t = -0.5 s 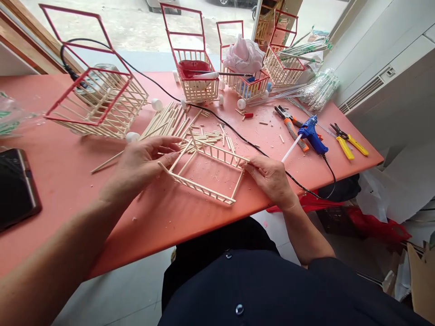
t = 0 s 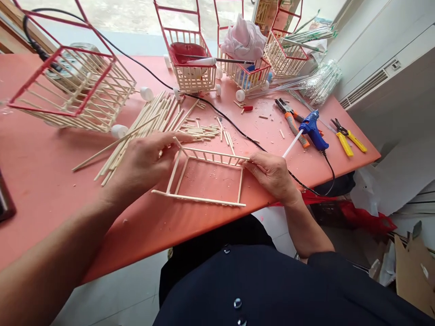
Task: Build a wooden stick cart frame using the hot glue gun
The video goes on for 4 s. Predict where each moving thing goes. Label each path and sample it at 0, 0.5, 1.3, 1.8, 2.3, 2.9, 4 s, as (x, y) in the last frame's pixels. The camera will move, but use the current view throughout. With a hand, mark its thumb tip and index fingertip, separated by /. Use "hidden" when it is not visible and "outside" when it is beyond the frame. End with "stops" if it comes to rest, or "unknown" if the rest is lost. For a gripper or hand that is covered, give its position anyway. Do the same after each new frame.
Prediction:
unfinished wooden stick cart frame: (206, 177) (201, 179) (199, 178) (195, 184) (197, 188) (194, 186) (194, 183)
left hand: (180, 148)/(190, 143) (179, 163)/(180, 160) (173, 157)/(175, 166) (174, 155)/(177, 161) (181, 156)/(183, 164) (176, 160)/(179, 165) (184, 143)/(188, 137)
right hand: (242, 163)/(242, 170) (234, 156)/(233, 161) (238, 159)/(236, 163) (237, 160)/(242, 169) (247, 159)/(242, 174) (237, 166)/(236, 177) (233, 152)/(235, 150)

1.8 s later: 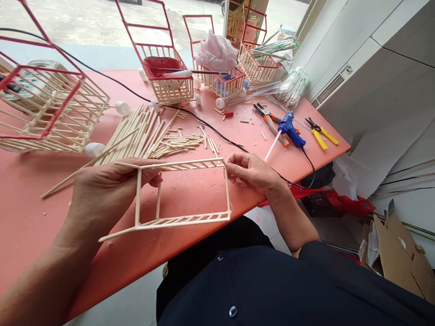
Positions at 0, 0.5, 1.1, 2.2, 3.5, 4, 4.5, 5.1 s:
short wooden stick: hidden hidden hidden (210, 147) (211, 217) stops
left hand: (157, 167)/(161, 173) (165, 167)/(167, 175) (159, 172)/(163, 176) (167, 153)/(171, 147) (158, 151)/(160, 143) (160, 154)/(159, 145) stops
right hand: (221, 165)/(228, 172) (230, 163)/(228, 177) (222, 170)/(223, 180) (218, 157)/(221, 155) (230, 191)/(225, 201) (226, 193)/(227, 199) stops

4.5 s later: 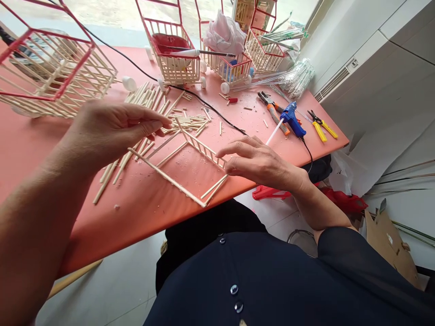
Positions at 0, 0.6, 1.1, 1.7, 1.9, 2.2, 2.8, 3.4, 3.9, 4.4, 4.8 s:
unfinished wooden stick cart frame: (185, 167) (185, 167) (185, 167) (185, 167) (185, 167) (185, 167) (202, 158) stops
short wooden stick: (213, 187) (214, 190) (214, 191) (216, 190) (220, 174) (219, 166) (224, 176) (193, 109) (192, 118) (191, 124) (191, 123)
left hand: (169, 125)/(169, 120) (168, 124)/(169, 121) (166, 125)/(169, 122) (157, 121)/(163, 120) (143, 120)/(153, 129) (135, 142)/(145, 138) (180, 127)/(178, 125) (174, 127)/(173, 125) (180, 128)/(178, 122) (182, 129)/(179, 124) (181, 127)/(183, 125)
right hand: (230, 168)/(230, 175) (230, 168)/(229, 175) (228, 169)/(228, 175) (230, 176)/(230, 178) (235, 164)/(235, 166) (233, 161)/(232, 163) (237, 171)/(236, 172) (213, 107)/(213, 111) (201, 117)/(210, 117) (196, 123)/(205, 124) (194, 122)/(204, 126)

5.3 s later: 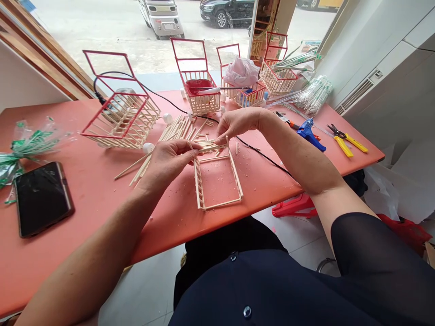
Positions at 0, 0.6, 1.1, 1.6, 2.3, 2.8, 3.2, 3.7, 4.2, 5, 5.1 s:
short wooden stick: (211, 149) (207, 150) (206, 149) (209, 135) (214, 155) (201, 146) (203, 150) (210, 152) stops
blue hot glue gun: (309, 132) (309, 132) (309, 132) (309, 132) (307, 133) (310, 131) (342, 106) (275, 146) (266, 147) stops
left hand: (201, 152)/(203, 149) (200, 155)/(202, 153) (199, 155)/(201, 152) (193, 146)/(199, 124) (214, 159)/(214, 161) (207, 152)/(210, 152) (209, 156)/(211, 158) (210, 160)/(214, 167) stops
right hand: (214, 148)/(222, 149) (213, 151)/(222, 150) (213, 149)/(221, 148) (222, 137)/(230, 145) (309, 141)/(311, 135) (310, 138)/(319, 131) (322, 123)/(314, 122) (278, 159)/(261, 166) (270, 159)/(262, 169) (266, 160)/(268, 173) (266, 161)/(267, 173)

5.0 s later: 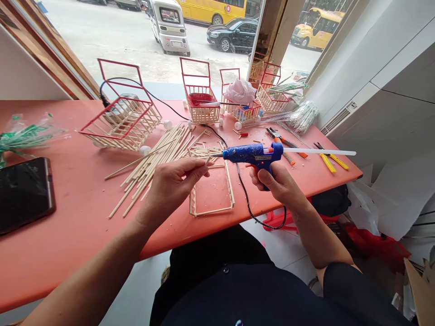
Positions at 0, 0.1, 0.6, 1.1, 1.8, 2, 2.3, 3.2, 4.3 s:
short wooden stick: (207, 161) (207, 161) (207, 160) (207, 162) (207, 163) (205, 164) (205, 164) (203, 165) (207, 170)
blue hot glue gun: (256, 157) (256, 157) (257, 157) (254, 162) (245, 172) (243, 173) (241, 175) (250, 170) (246, 171)
right hand: (257, 169)/(259, 181) (257, 169)/(258, 181) (258, 169)/(261, 181) (251, 175)/(252, 181) (241, 183)/(247, 181) (239, 186)/(243, 181) (239, 186)/(242, 182) (243, 184)/(245, 182) (240, 184)/(242, 182)

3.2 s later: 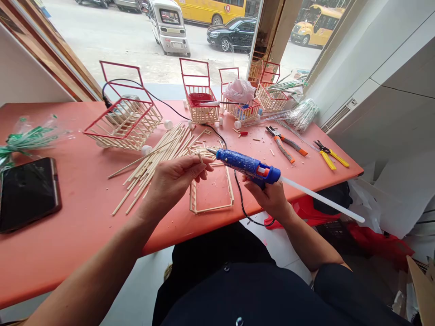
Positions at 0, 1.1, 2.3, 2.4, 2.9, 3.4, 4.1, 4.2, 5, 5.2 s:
unfinished wooden stick cart frame: (211, 186) (211, 186) (211, 186) (211, 186) (211, 186) (211, 186) (210, 179) stops
short wooden stick: (203, 163) (206, 168) (200, 164) (203, 165) (206, 170) (206, 183) (203, 202) stops
blue hot glue gun: (249, 168) (245, 169) (293, 148) (294, 148) stops
left hand: (208, 164)/(212, 167) (211, 167)/(216, 174) (204, 163)/(203, 171) (208, 167)/(205, 175) (213, 173)/(209, 177) (213, 180)/(213, 182) (195, 212)/(188, 207) (196, 211)/(192, 209) (196, 205)/(195, 208) (195, 206)/(194, 208)
right hand: (242, 181)/(245, 179) (239, 181)/(241, 180) (293, 154)/(296, 147) (296, 154)/(298, 145) (216, 176)/(216, 169) (205, 177)/(209, 181) (205, 202)/(210, 204) (206, 203)/(210, 205) (203, 200)/(208, 200) (203, 198)/(208, 199)

